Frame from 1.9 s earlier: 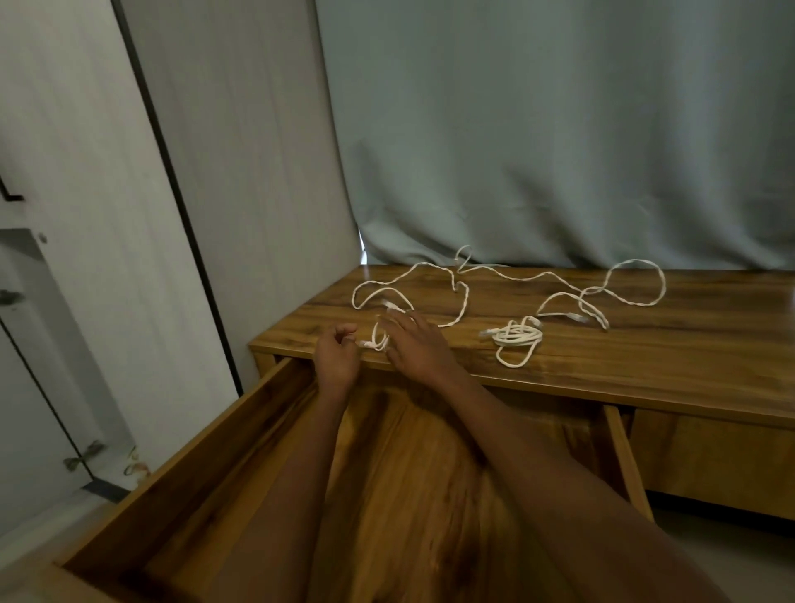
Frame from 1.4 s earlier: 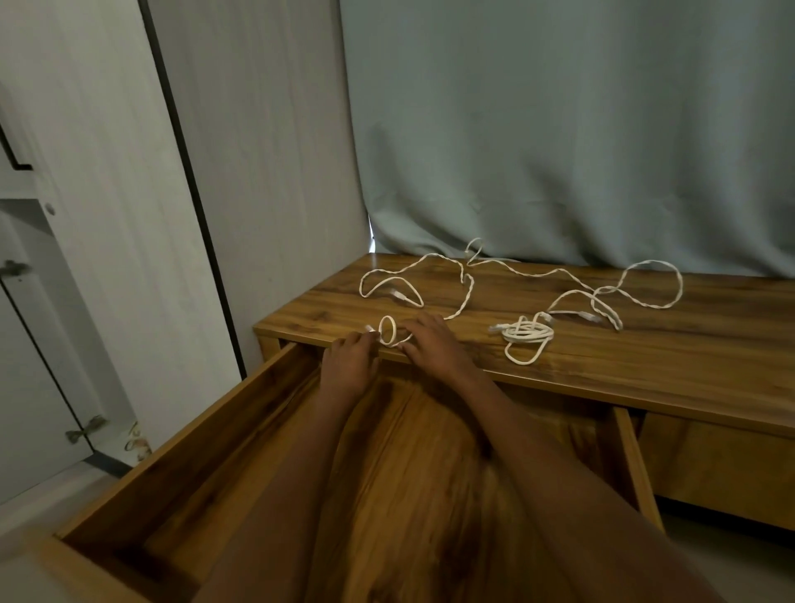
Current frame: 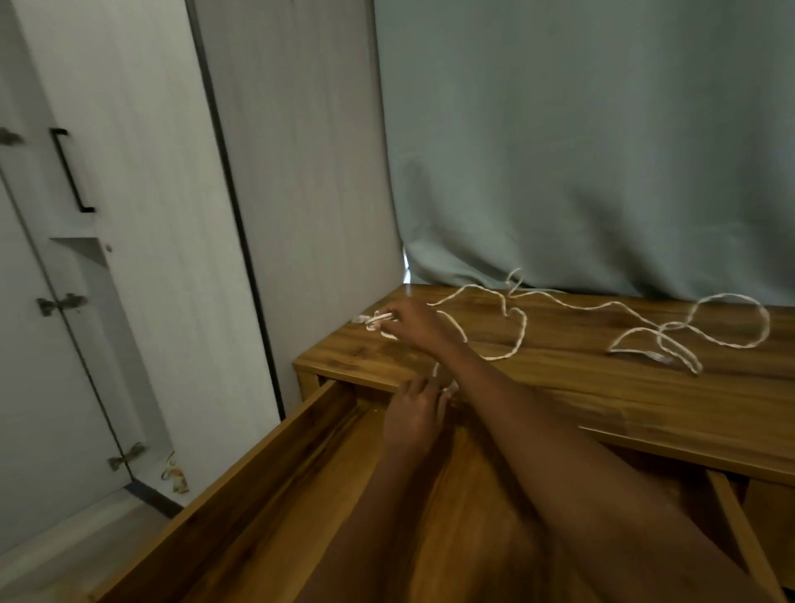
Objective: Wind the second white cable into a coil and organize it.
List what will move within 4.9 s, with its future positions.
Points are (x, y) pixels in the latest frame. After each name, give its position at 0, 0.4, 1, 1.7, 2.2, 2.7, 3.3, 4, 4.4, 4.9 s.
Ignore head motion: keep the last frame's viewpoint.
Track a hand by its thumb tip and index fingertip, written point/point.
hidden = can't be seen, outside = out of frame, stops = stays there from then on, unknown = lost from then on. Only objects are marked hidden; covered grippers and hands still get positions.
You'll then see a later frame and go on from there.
bundled white cable: (376, 322) (324, 340) (334, 339) stops
white twisted cable: (497, 295) (493, 298) (487, 303) (500, 301) (519, 320) (562, 322) (551, 320) (568, 343) (544, 347) (534, 344)
right hand: (378, 327)/(380, 320) (333, 343)/(329, 338) (380, 313)/(377, 319) (455, 384)/(454, 377) (448, 401)/(451, 405) (483, 372)/(480, 369) (465, 400)/(462, 395) (493, 370)/(476, 355) (453, 412)/(450, 400) (476, 385)/(478, 383)

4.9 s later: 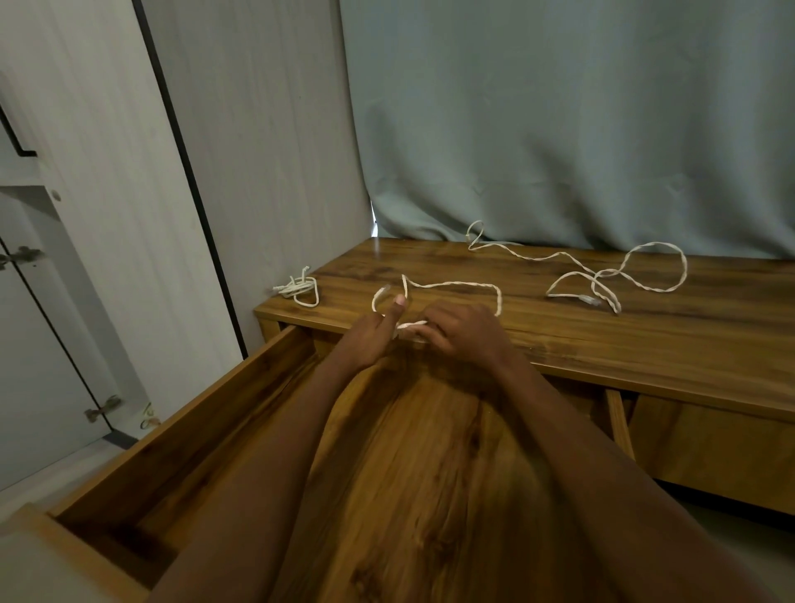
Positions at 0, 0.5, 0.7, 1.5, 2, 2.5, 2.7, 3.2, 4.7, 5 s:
white twisted cable: (472, 285) (439, 287) (396, 306) (396, 324) (382, 309) (327, 286) (346, 311) (393, 324) (376, 320) (378, 320)
left hand: (403, 296)/(391, 350) (356, 271)/(355, 288) (326, 278)/(336, 286) (414, 303)/(392, 356) (381, 272)/(404, 271) (352, 276)/(362, 282) (374, 307)/(367, 341) (391, 300)/(359, 327) (377, 294)/(385, 347) (409, 338)/(389, 349)
right hand: (419, 322)/(424, 322) (413, 329)/(407, 322) (403, 346)/(407, 346) (440, 303)/(434, 296) (420, 319)/(411, 312) (403, 345)/(405, 345) (412, 327)/(414, 331) (424, 299)/(410, 277) (397, 331)/(399, 328) (428, 313)/(422, 306)

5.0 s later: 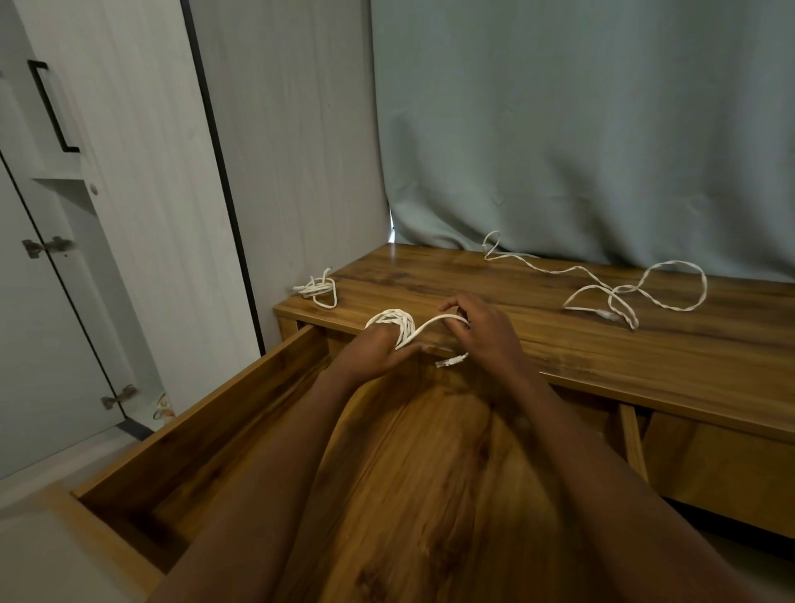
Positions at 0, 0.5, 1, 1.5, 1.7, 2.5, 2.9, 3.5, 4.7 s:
white twisted cable: (396, 323) (403, 327) (428, 340) (434, 335) (447, 338) (429, 344) (420, 337) (430, 333) (428, 329)
left hand: (426, 343)/(406, 352) (431, 347)/(417, 351) (446, 367)/(434, 359) (430, 354)/(433, 347) (444, 349)/(439, 339) (431, 313)/(423, 341) (416, 303)/(415, 333) (424, 299)/(426, 328) (425, 293)/(427, 318)
right hand: (445, 319)/(440, 312) (421, 310)/(424, 315) (414, 333)/(428, 341) (425, 323)/(441, 339) (433, 321)/(456, 342) (447, 321)/(454, 336) (452, 322)/(443, 326) (448, 315)/(439, 304) (443, 317)/(440, 304)

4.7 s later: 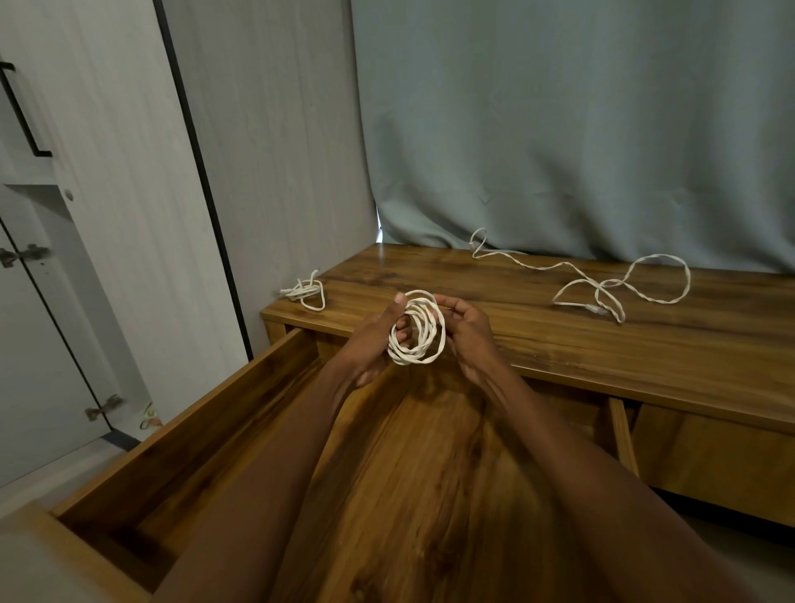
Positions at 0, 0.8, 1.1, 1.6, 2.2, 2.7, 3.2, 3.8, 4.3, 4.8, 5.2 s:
white twisted cable: (417, 329) (404, 326) (409, 327) (397, 332) (419, 343) (413, 332) (414, 330) (407, 322) (419, 329) (432, 331) (433, 331)
left hand: (413, 294)/(416, 318) (396, 299)/(412, 322) (399, 304)/(415, 323) (390, 302)/(407, 326) (426, 332)/(429, 339) (405, 321)/(416, 335) (405, 318)/(421, 329) (400, 310)/(414, 322) (417, 317)/(420, 323) (425, 327)/(424, 307) (426, 320)/(430, 302)
right hand: (432, 317)/(429, 304) (407, 323)/(413, 294) (396, 334)/(420, 292) (404, 320)/(405, 315) (470, 294)/(467, 286) (439, 312)/(426, 311) (420, 320)/(409, 310) (413, 310)/(416, 292) (447, 296)/(441, 294) (458, 296)/(451, 301) (454, 301)/(449, 300)

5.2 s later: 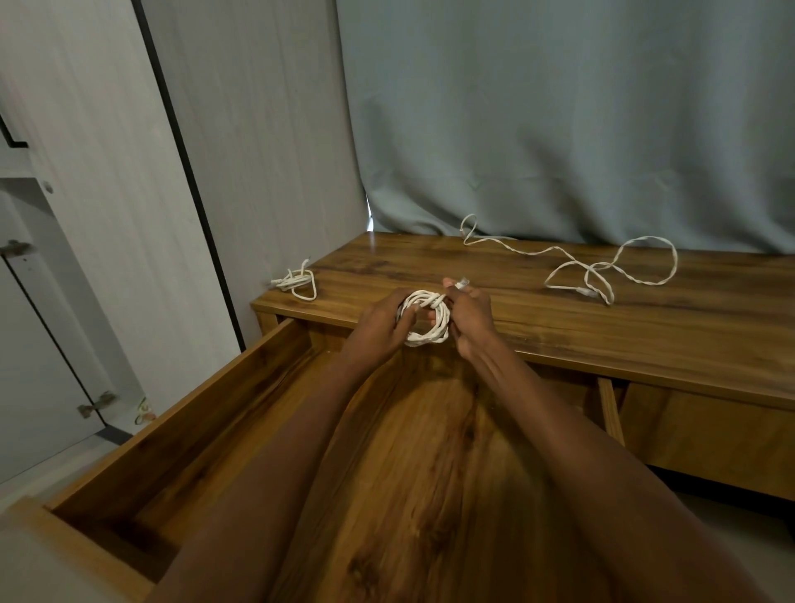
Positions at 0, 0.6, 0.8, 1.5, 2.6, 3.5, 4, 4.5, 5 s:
white twisted cable: (425, 317) (400, 313) (399, 312) (408, 307) (421, 316) (429, 323) (449, 316) (432, 329) (429, 335)
left hand: (417, 306)/(421, 288) (391, 299)/(394, 288) (393, 299)/(395, 287) (401, 295)/(403, 282) (416, 314)/(412, 291) (422, 284)/(435, 310) (465, 362)/(437, 285) (448, 361)/(424, 297) (437, 361)/(415, 305)
right hand: (444, 286)/(440, 286) (407, 319)/(407, 289) (400, 305)/(397, 305) (411, 320)/(403, 286) (433, 289)/(426, 298) (414, 281)/(413, 302) (448, 272)/(435, 289) (432, 283)/(416, 296) (419, 293)/(411, 306)

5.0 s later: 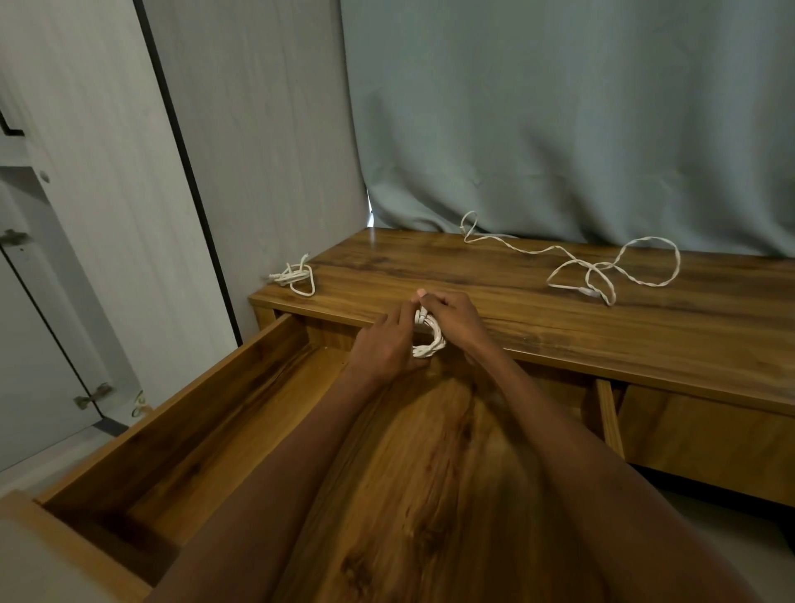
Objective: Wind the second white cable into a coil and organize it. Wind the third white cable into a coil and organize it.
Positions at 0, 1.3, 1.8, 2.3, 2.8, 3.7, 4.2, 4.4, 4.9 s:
white twisted cable: (427, 333) (408, 319) (395, 313) (364, 293) (342, 277) (324, 264) stops
long white cable: (591, 266) (591, 266) (591, 266) (591, 266) (591, 266) (591, 266) (591, 266) (589, 262) (573, 267)
left hand: (435, 359)/(413, 303) (393, 309)/(394, 299) (383, 302)/(384, 289) (330, 289)/(332, 285) (301, 289)/(305, 285) (312, 292)/(315, 288) (418, 299)/(416, 294) (459, 303)/(456, 297) (441, 306)/(439, 298)
right hand: (418, 291)/(410, 304) (408, 315)/(409, 297) (412, 309)/(407, 299) (380, 288)/(379, 287) (349, 277)/(353, 271) (344, 270)/(340, 262) (476, 288)/(471, 290) (556, 290)/(555, 280) (537, 296)/(525, 293)

